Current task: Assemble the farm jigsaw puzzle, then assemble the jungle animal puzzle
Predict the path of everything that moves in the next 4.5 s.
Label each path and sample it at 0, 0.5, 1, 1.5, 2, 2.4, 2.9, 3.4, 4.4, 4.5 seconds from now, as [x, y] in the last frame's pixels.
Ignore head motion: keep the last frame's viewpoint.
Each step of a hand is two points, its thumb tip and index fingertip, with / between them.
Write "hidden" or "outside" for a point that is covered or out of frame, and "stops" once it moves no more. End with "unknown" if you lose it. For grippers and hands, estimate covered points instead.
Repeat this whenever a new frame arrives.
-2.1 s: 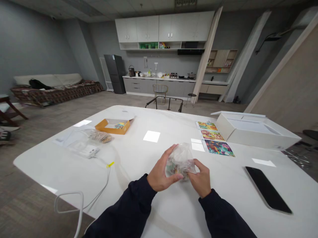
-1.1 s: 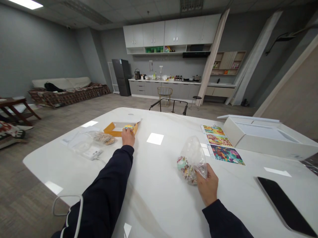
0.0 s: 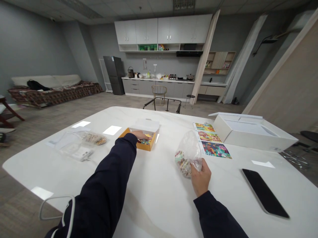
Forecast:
clear bag of puzzle pieces: [188, 155] [189, 156] [192, 155] [193, 154] [192, 153] [193, 155] [191, 154] [183, 155] [167, 137] [152, 141]
orange cardboard box: [140, 138] [141, 140] [157, 153] [162, 158] [161, 159] [154, 153] [159, 156] [157, 155] [153, 156] [153, 156]
stack of colorful puzzle pieces: [146, 139] [148, 142] [166, 159] [173, 163] [176, 164] [165, 157] [171, 160] [171, 158] [123, 135] [118, 135]
left hand: [152, 140]/[145, 140] [155, 144]/[148, 143] [172, 163]/[166, 160] [180, 169]/[175, 164] [181, 171]/[177, 160] [176, 162]/[172, 152] [179, 164]/[175, 153] [177, 160]/[173, 151] [128, 131]/[123, 129] [124, 131]/[119, 130]
right hand: [191, 162]/[192, 162] [191, 161]/[193, 161] [194, 162]/[196, 159] [191, 165]/[193, 160] [192, 165]/[193, 160] [192, 164]/[195, 160] [190, 164]/[191, 160] [181, 164]/[185, 161] [166, 145]/[168, 141] [154, 146]/[154, 143]

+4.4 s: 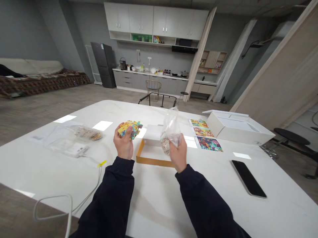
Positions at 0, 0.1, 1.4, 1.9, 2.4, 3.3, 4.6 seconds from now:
clear bag of puzzle pieces: [170, 132] [154, 137] [148, 120] [125, 118] [102, 117] stops
orange cardboard box: [157, 151] [157, 151] [138, 137] [122, 130] [110, 125] stops
stack of colorful puzzle pieces: [129, 130] [125, 130] [138, 133] [134, 131] [141, 132] [183, 152] [182, 154]
left hand: [131, 127]/[124, 124] [126, 126]/[120, 125] [138, 136]/[132, 123] [134, 133]/[129, 123] [142, 130]/[138, 126] [186, 148]/[182, 144] [181, 156]/[181, 147]
right hand: [169, 140]/[171, 137] [157, 141]/[157, 139] [150, 148]/[147, 144] unknown

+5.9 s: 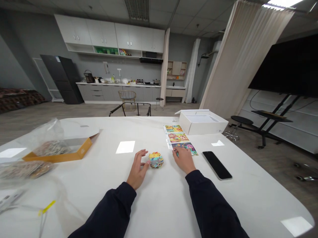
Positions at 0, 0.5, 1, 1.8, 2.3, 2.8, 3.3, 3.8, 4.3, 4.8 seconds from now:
folding puzzle picture sheet: [178, 139] [179, 148] [180, 152] [179, 154] [181, 138] [178, 151] [180, 156] [181, 162] [179, 159] [182, 161]
left hand: [149, 160]/[149, 152] [148, 160]/[148, 152] [148, 159]/[148, 152] [147, 160]/[147, 152] [146, 159]/[147, 152] [147, 159]/[147, 153] [163, 177]/[168, 168] [177, 180]/[181, 178] [161, 168]/[167, 167] [171, 175]/[176, 174]
right hand: [175, 151]/[173, 149] [180, 153]/[178, 148] [178, 157]/[178, 150] [176, 159]/[177, 150] [186, 147]/[182, 143] [177, 158]/[178, 152] [179, 168]/[181, 151] [187, 148]/[184, 153] [192, 162]/[188, 148] [193, 148]/[191, 147]

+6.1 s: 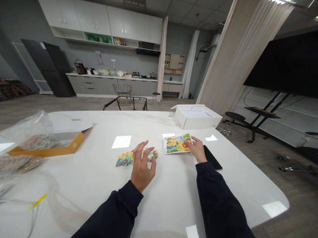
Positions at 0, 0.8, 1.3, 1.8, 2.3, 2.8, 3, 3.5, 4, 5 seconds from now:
stack of colorful puzzle pieces: [134, 157] [139, 155] [136, 156] [137, 156] [138, 152] [138, 149] [138, 149] [139, 148] [142, 147] [142, 147]
folding puzzle picture sheet: [177, 144] [173, 139] stops
yellow and gray puzzle piece: hidden hidden hidden hidden hidden hidden [127, 154] [144, 180] [145, 177] [145, 178]
left hand: [152, 157]/[155, 149] [127, 156]/[127, 149] [121, 164]/[122, 152] [130, 166]/[130, 153] [131, 159]/[129, 151] [130, 158]/[127, 145] [134, 162]/[130, 149] [131, 157]/[127, 148] [119, 152]/[117, 143] [120, 153]/[120, 143]
right hand: [183, 140]/[187, 137] [171, 145]/[174, 139] [171, 146]/[172, 140] [144, 163]/[144, 147] [146, 154]/[148, 139] [146, 151]/[149, 138] [148, 150]/[149, 137] [143, 183]/[142, 168] [145, 186]/[139, 170] [143, 185]/[139, 171]

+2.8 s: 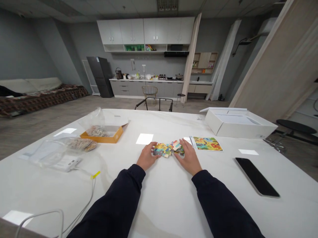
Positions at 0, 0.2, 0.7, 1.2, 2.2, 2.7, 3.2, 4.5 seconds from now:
yellow and gray puzzle piece: hidden [159, 152] [175, 182] [176, 179] [176, 179] [176, 179] [176, 179] hidden
blue patterned puzzle piece: hidden hidden hidden hidden hidden [160, 149] [150, 146] [150, 145]
cream and blue puzzle piece: hidden hidden hidden hidden hidden hidden [164, 151] [176, 179]
left hand: [159, 156]/[158, 144] [164, 161]/[162, 148] [161, 155]/[158, 146] [150, 148]/[149, 140] [151, 149]/[152, 141] [162, 153]/[159, 145] [152, 148]/[151, 143] [164, 156]/[162, 150]
right hand: [176, 152]/[179, 139] [178, 151]/[181, 139] [175, 184]/[173, 169] [176, 189]/[171, 171] [174, 187]/[171, 171] [174, 186]/[170, 171] [174, 186]/[170, 171] [175, 191]/[173, 170]

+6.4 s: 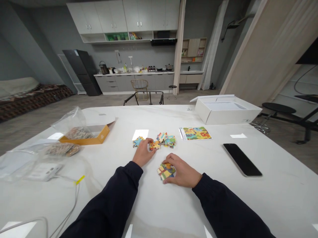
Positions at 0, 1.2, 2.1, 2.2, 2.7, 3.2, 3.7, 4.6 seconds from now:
orange patterned puzzle piece: [155, 145] [138, 142] stops
cream, green and teal puzzle piece: hidden [154, 147] [166, 170] [166, 170] hidden hidden hidden hidden
cream, red and teal puzzle piece: hidden [157, 137] [156, 137] [156, 137] [168, 170] [166, 169] hidden hidden
left hand: [155, 149]/[154, 142] [154, 151]/[153, 143] [157, 140]/[155, 139] [158, 140]/[155, 139] [166, 180]/[167, 171] [160, 142]/[159, 135] [161, 144]/[159, 142] [163, 143]/[163, 137]
right hand: [164, 185]/[162, 166] [163, 182]/[161, 165] [164, 182]/[161, 165] [164, 182]/[161, 165] [166, 180]/[164, 154] [165, 180]/[161, 163] [159, 179]/[159, 168] [161, 178]/[157, 164]

